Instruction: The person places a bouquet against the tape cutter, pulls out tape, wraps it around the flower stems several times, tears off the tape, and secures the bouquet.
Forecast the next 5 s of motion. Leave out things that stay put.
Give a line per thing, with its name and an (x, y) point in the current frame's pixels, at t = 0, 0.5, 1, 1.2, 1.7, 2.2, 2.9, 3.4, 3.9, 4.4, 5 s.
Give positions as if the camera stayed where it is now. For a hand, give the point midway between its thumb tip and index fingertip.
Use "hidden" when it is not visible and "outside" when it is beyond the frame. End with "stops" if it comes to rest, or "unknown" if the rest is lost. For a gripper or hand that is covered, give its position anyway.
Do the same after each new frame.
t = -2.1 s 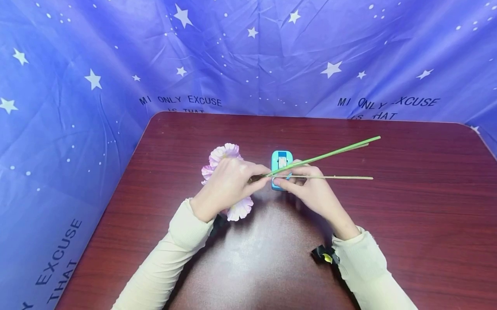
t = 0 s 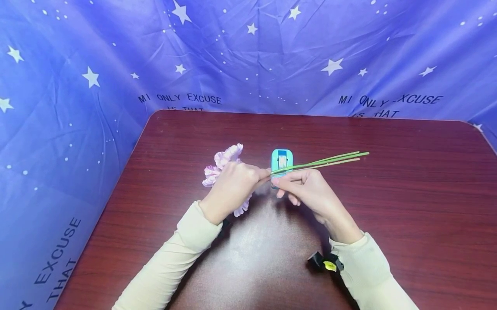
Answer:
pink flower bouquet with green stems: (269, 173) (268, 177) (269, 178) (269, 179) (270, 180) (270, 181) (270, 182) (270, 183) stops
left hand: (274, 179) (278, 181) (280, 181) (280, 180) (281, 184) (282, 186) (284, 184) (283, 180) (281, 177) (281, 182) (278, 182)
right hand: (280, 186) (279, 180) (284, 180) (291, 177) (288, 185) (287, 185) (286, 185) stops

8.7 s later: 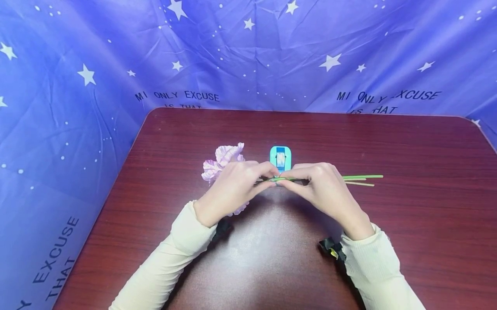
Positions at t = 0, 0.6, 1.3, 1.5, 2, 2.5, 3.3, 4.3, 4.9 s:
pink flower bouquet with green stems: (270, 179) (271, 180) (271, 181) (271, 181) (270, 181) (270, 180) (270, 178) (271, 173) (270, 168)
left hand: (284, 182) (283, 180) (280, 180) (280, 179) (277, 186) (277, 186) (277, 182) (278, 176) (298, 199)

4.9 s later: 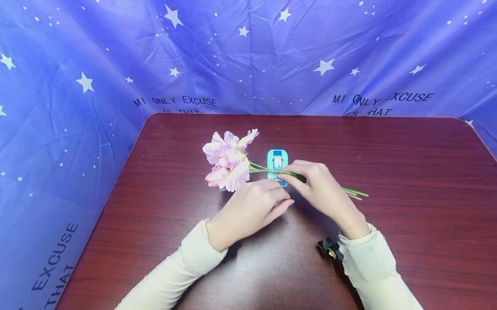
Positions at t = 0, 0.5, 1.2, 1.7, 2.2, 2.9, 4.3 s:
pink flower bouquet with green stems: (266, 171) (267, 166) (265, 161) (275, 160) (290, 157) (314, 157) (362, 158)
left hand: (293, 201) (275, 180) (272, 161) (282, 155) (299, 151) (325, 150) (376, 150)
right hand: (285, 178) (285, 175) (278, 181) (285, 183) (295, 179) (316, 178) (362, 178)

